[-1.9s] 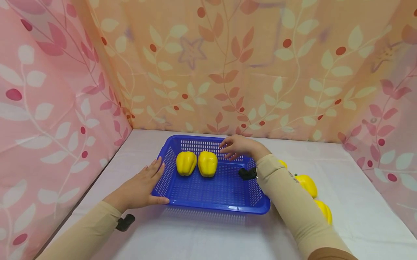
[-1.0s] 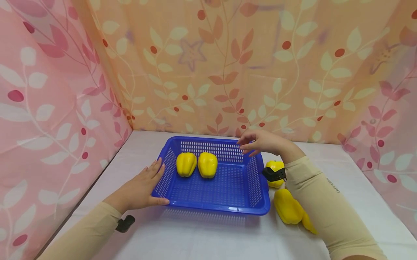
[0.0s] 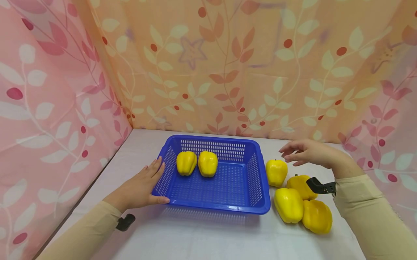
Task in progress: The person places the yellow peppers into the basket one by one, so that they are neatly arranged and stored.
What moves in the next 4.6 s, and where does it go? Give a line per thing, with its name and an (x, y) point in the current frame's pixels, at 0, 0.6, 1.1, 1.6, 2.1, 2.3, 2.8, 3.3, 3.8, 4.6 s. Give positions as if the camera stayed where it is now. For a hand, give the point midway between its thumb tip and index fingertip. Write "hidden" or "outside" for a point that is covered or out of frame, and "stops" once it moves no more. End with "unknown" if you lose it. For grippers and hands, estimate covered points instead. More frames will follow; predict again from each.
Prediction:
right hand: (282, 157) (300, 167) (305, 172) (305, 182) stops

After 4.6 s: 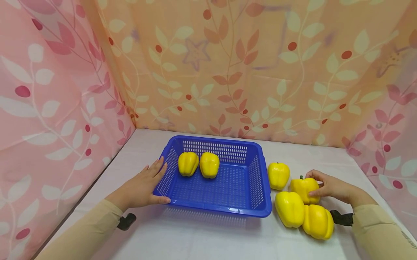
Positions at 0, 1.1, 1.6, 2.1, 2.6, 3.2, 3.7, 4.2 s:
yellow bell pepper: (305, 190) (308, 173) (301, 161) (287, 153) (269, 149) (249, 151) (236, 153) (232, 157)
right hand: (308, 189) (311, 173) (305, 160) (290, 152) (272, 148) (248, 148) (236, 151) (231, 155)

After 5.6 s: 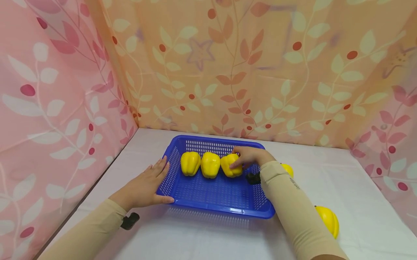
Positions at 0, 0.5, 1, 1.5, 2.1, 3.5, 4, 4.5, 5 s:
right hand: (229, 163) (229, 164) (230, 162) (230, 161) (234, 158) (268, 148) (289, 154) (304, 167) (312, 184)

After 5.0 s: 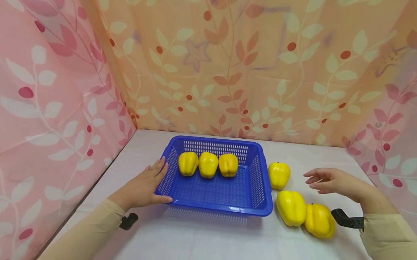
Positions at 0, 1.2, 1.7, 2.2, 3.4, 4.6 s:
yellow bell pepper: (319, 220) (320, 221) (319, 221) (319, 222) (319, 197) (314, 199)
right hand: (308, 182) (318, 209) (317, 213) (317, 214) (318, 196) (319, 200)

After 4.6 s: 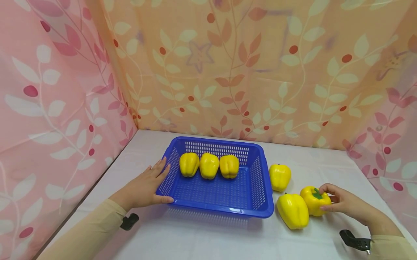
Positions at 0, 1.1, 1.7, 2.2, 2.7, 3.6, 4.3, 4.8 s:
yellow bell pepper: (315, 201) (318, 196) (315, 177) (298, 160) (272, 155) (233, 157) (209, 166) (198, 175)
right hand: (319, 202) (320, 191) (317, 174) (300, 157) (273, 151) (233, 152) (207, 162) (196, 171)

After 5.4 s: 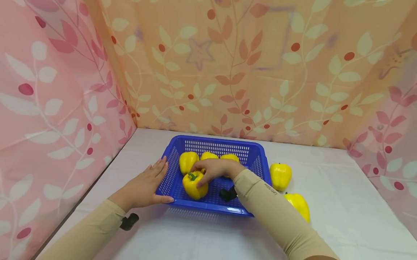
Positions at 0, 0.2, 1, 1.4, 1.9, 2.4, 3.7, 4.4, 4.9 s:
yellow bell pepper: (195, 185) (194, 187) (196, 190) (194, 191) (190, 191) (184, 190) stops
right hand: (192, 182) (191, 184) (193, 187) (195, 189) (194, 187) (192, 186) (216, 166) (245, 167) (271, 174)

